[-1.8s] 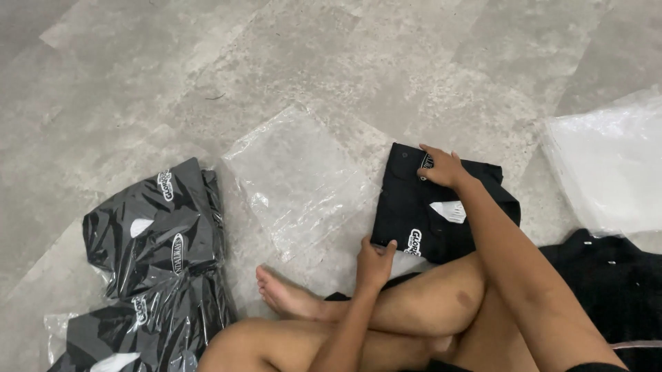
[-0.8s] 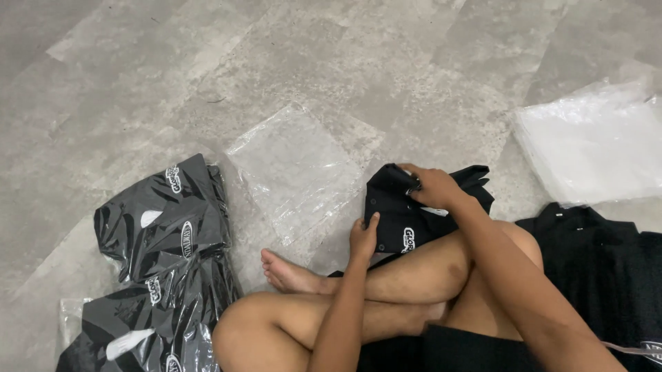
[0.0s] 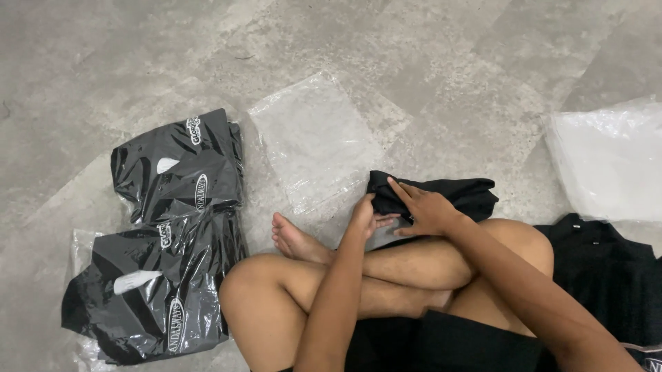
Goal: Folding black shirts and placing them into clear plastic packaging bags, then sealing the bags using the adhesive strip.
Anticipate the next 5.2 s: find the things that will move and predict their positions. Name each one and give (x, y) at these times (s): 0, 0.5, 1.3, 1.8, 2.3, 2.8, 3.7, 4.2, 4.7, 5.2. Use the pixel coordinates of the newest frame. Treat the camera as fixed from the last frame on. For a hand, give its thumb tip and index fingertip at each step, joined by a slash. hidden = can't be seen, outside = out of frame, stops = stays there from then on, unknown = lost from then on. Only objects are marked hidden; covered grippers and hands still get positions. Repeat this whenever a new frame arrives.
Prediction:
folded black shirt: (432, 200) (439, 196) (444, 196) (426, 198) (429, 200) (425, 194) (407, 180) (406, 183) (364, 174) (361, 177)
clear plastic bag: (313, 143) (313, 143) (311, 152) (336, 139) (344, 147) (351, 145) (353, 156) (355, 157) (352, 131) (347, 131)
left hand: (375, 191)/(378, 195) (324, 210)/(317, 187) (325, 207)/(321, 205) (336, 183)/(337, 183) (373, 188)/(374, 188) (390, 194)/(389, 193) (338, 196)/(326, 209) (365, 209)/(357, 215) (309, 180)/(306, 180) (309, 180)/(308, 183)
right hand: (397, 225)/(393, 178) (417, 198)/(407, 159) (423, 194)/(417, 155) (413, 209)/(391, 172) (404, 207)/(388, 180) (398, 186)/(404, 185) (366, 220)/(355, 199) (413, 198)/(434, 172) (416, 174)/(415, 169) (408, 163)/(408, 161)

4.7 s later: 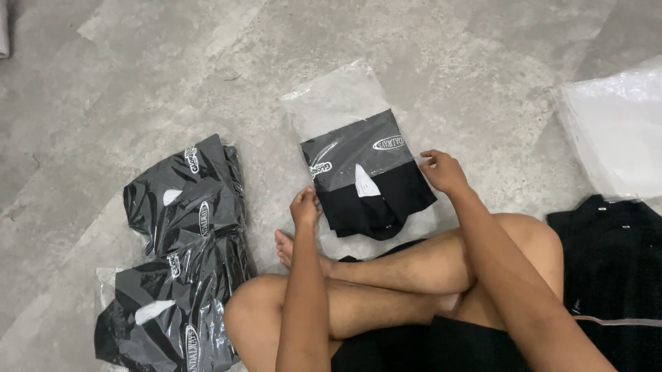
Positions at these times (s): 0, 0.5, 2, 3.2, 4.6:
clear plastic bag: (350, 132) (346, 132) (339, 141) (341, 143) (333, 149)
left hand: (312, 191)/(310, 190) (313, 190)/(315, 191) (346, 201)/(327, 185) (379, 205)/(377, 189) (325, 188)/(316, 199)
right hand: (419, 168)/(419, 162) (412, 156)/(413, 154) (440, 154)/(423, 162) (397, 188)/(383, 190) (381, 180)/(372, 193)

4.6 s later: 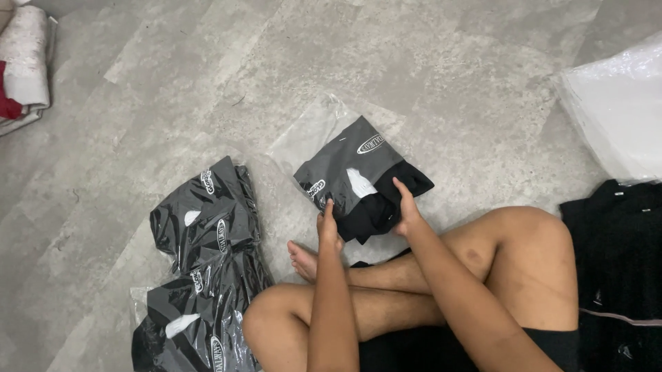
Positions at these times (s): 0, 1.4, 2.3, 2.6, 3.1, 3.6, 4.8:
folded black shirt: (362, 181) (358, 178) (373, 169) (370, 169) (358, 171) (346, 160) (353, 160)
clear plastic bag: (336, 155) (341, 158) (361, 154) (358, 155) (347, 159) (337, 151) (347, 154)
left hand: (330, 193)/(325, 205) (393, 167)/(392, 152) (331, 197)/(324, 204) (340, 203)/(346, 207) (392, 198)/(377, 178) (395, 188)/(388, 176) (401, 185)/(383, 162)

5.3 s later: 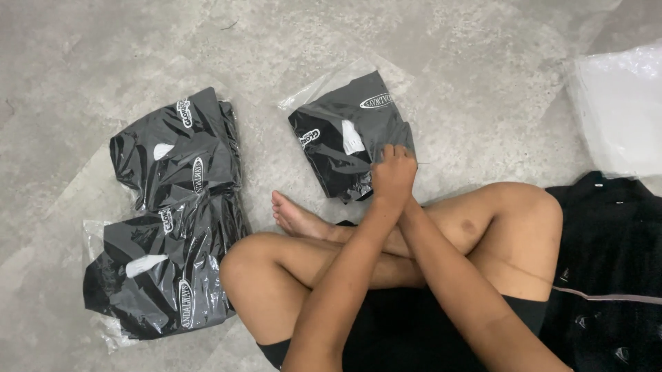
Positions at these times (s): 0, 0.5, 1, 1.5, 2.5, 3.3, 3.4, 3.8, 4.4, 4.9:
folded black shirt: (352, 134) (360, 137) (366, 136) (361, 130) (361, 140) (375, 142) (376, 153) (369, 161) (373, 168) (373, 157)
clear plastic bag: (350, 128) (359, 132) (365, 134) (361, 130) (364, 147) (375, 142) (376, 153) (369, 159) (373, 163) (372, 154)
left hand: (397, 155)/(403, 158) (372, 166)/(354, 149) (336, 164)/(342, 174) (422, 188)/(413, 159) (341, 182)/(327, 191) (277, 150)/(306, 150) (283, 148)/(300, 154) (327, 141)/(310, 143) (313, 117)/(312, 114) (371, 108)/(369, 94)
right hand: (392, 159)/(381, 164) (389, 158)/(378, 160) (392, 154)/(383, 154) (387, 156)/(383, 160) (438, 148)/(456, 134) (471, 109)/(440, 110) (448, 113)/(430, 112) (402, 118)/(406, 124) (401, 91)/(401, 89) (398, 88)/(396, 86)

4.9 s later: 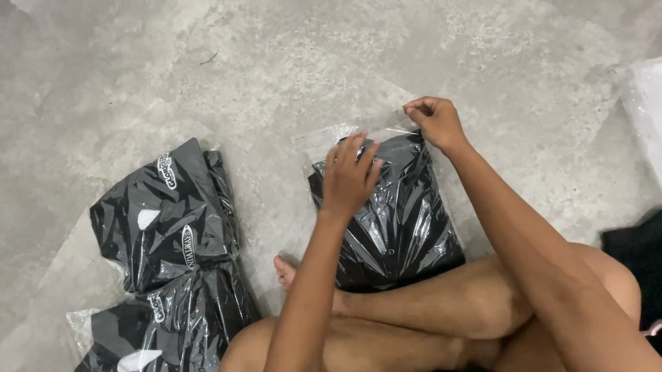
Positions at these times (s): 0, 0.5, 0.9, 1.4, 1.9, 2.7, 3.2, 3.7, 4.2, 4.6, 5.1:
folded black shirt: (383, 210) (378, 215) (374, 207) (372, 202) (369, 203) (370, 206) (368, 203) (367, 205) (369, 205) (371, 212) (373, 210)
clear plastic bag: (382, 206) (377, 209) (372, 201) (371, 198) (368, 198) (370, 202) (368, 201) (367, 203) (369, 202) (371, 207) (373, 208)
left hand: (376, 157)/(373, 137) (372, 163)/(364, 143) (326, 144)/(326, 126) (315, 140)/(305, 144) (297, 139)/(299, 137) (316, 159)/(310, 145) (299, 144)/(296, 154) (307, 156)/(299, 159) (314, 158)/(304, 156) (329, 156)/(322, 128) (334, 155)/(330, 138)
right hand: (410, 113)/(407, 110) (364, 129)/(357, 105) (375, 129)/(371, 126) (374, 127)/(372, 120) (389, 124)/(386, 121) (393, 139)/(391, 128) (399, 127)/(404, 133) (408, 132)/(407, 138) (407, 141)/(406, 136) (361, 132)/(358, 114) (361, 133)/(358, 133)

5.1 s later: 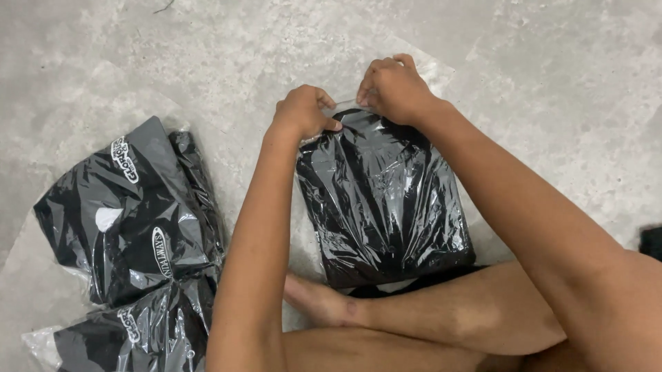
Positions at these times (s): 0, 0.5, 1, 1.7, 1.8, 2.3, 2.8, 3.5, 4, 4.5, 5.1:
folded black shirt: (383, 199) (383, 200) (391, 212) (389, 212) (389, 208) (385, 207) (388, 212) (391, 209) (397, 209) (391, 206) (388, 207)
clear plastic bag: (383, 196) (383, 198) (391, 211) (389, 210) (389, 206) (386, 204) (388, 209) (390, 203) (395, 204) (390, 201) (387, 201)
left hand: (335, 132)/(329, 108) (336, 123)/(326, 126) (330, 151)/(336, 145) (327, 145)/(328, 145) (325, 146)/(327, 144) (311, 146)/(315, 145) (308, 149)/(312, 137) (306, 144)/(309, 140) (328, 168)/(322, 160) (329, 165)/(341, 139) (350, 162)/(366, 136)
right hand: (369, 103)/(366, 102) (377, 110)/(375, 115) (405, 139)/(392, 134) (423, 130)/(418, 131) (423, 130)/(419, 132) (426, 131)/(421, 131) (357, 173)/(335, 156) (319, 181)/(318, 146) (374, 129)/(356, 124) (430, 96)/(423, 92) (427, 104)/(422, 100)

